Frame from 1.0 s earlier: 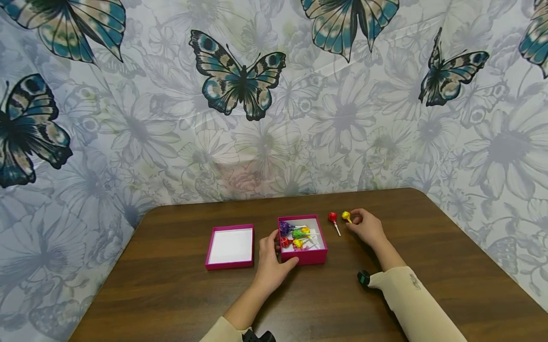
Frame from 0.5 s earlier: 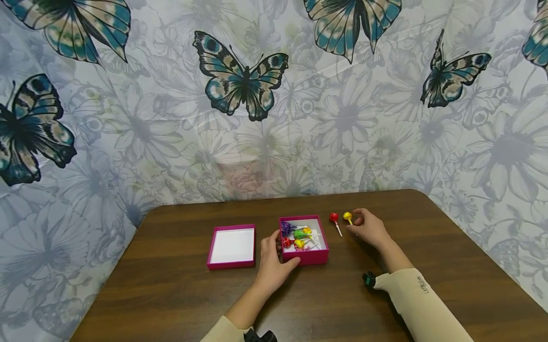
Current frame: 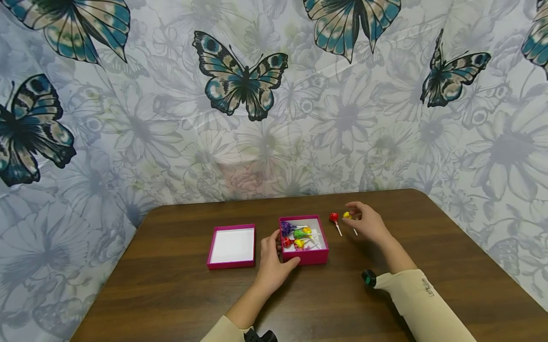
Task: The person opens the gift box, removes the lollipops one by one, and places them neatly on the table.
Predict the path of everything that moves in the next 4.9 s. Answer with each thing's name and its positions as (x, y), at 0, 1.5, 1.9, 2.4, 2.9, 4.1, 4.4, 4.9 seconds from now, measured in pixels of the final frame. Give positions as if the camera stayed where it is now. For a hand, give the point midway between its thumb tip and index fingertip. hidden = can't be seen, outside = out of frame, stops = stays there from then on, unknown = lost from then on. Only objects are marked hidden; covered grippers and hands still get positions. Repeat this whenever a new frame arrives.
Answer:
right hand: (346, 213) (300, 233) (298, 240) (298, 243) (298, 245) (297, 245) (296, 242) (295, 238)

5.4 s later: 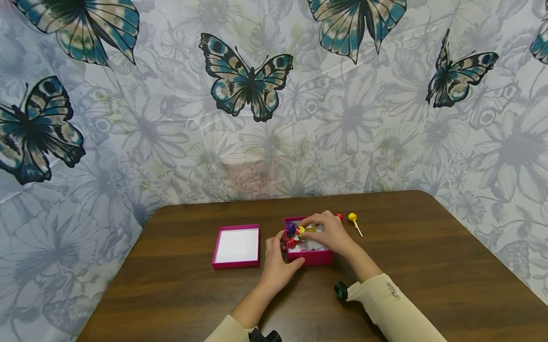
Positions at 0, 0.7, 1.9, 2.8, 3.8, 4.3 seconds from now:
yellow lollipop: (303, 231) (304, 220) (350, 208) (370, 213) (369, 219) (368, 220)
right hand: (301, 232) (302, 220) (349, 208) (370, 210) (369, 215) (369, 214)

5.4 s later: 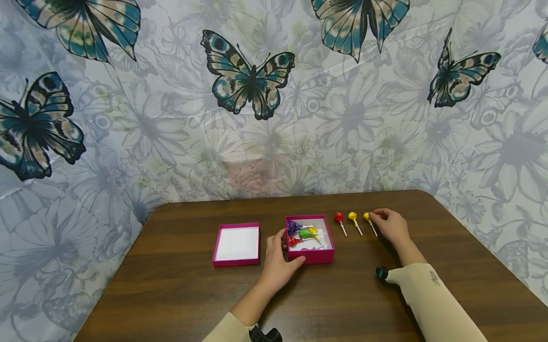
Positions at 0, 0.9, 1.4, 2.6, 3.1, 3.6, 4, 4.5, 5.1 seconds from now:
right hand: (374, 213) (354, 204) (337, 214) (309, 238) (308, 245) (308, 250) stops

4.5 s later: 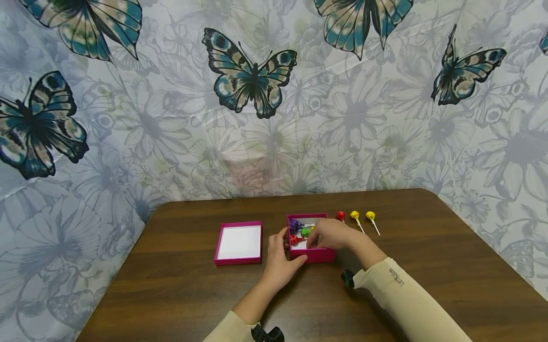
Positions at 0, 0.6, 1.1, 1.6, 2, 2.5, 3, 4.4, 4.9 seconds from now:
pink lollipop: hidden hidden hidden (304, 245) (305, 240) (307, 229) (319, 211) (377, 204) (383, 209)
right hand: (312, 252) (313, 251) (314, 251) (309, 247) (308, 241) (311, 230) (325, 216) (381, 209) (388, 215)

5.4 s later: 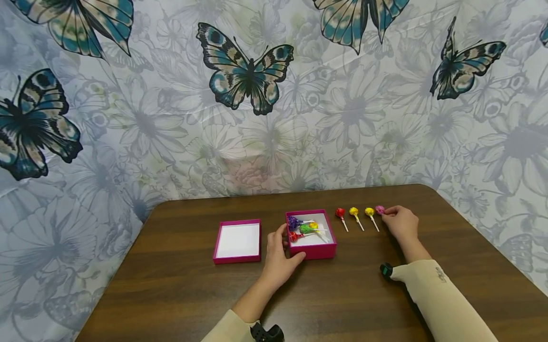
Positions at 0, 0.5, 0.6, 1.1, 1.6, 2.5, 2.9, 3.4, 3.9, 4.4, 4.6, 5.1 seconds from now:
right hand: (387, 216) (387, 217) (387, 217) (386, 217) (381, 211) (343, 203) (326, 203) (307, 211) (299, 217) (295, 219) (294, 220) (291, 223)

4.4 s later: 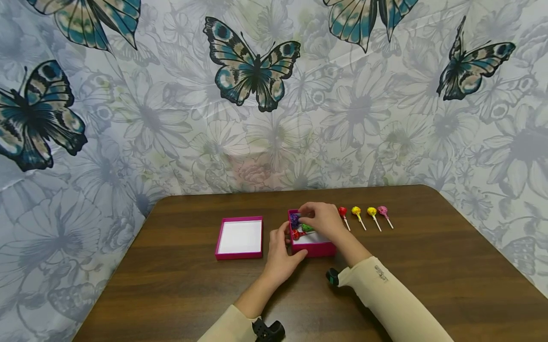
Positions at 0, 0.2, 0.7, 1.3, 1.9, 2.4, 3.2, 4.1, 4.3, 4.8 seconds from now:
purple lollipop: (295, 218) (295, 218) (294, 217) (294, 218) (296, 217) (298, 222) (301, 225) (306, 216) (309, 215) (323, 210)
right hand: (299, 217) (297, 218) (294, 221) (294, 221) (295, 219) (298, 225) (299, 230) (305, 217) (307, 216) (322, 211)

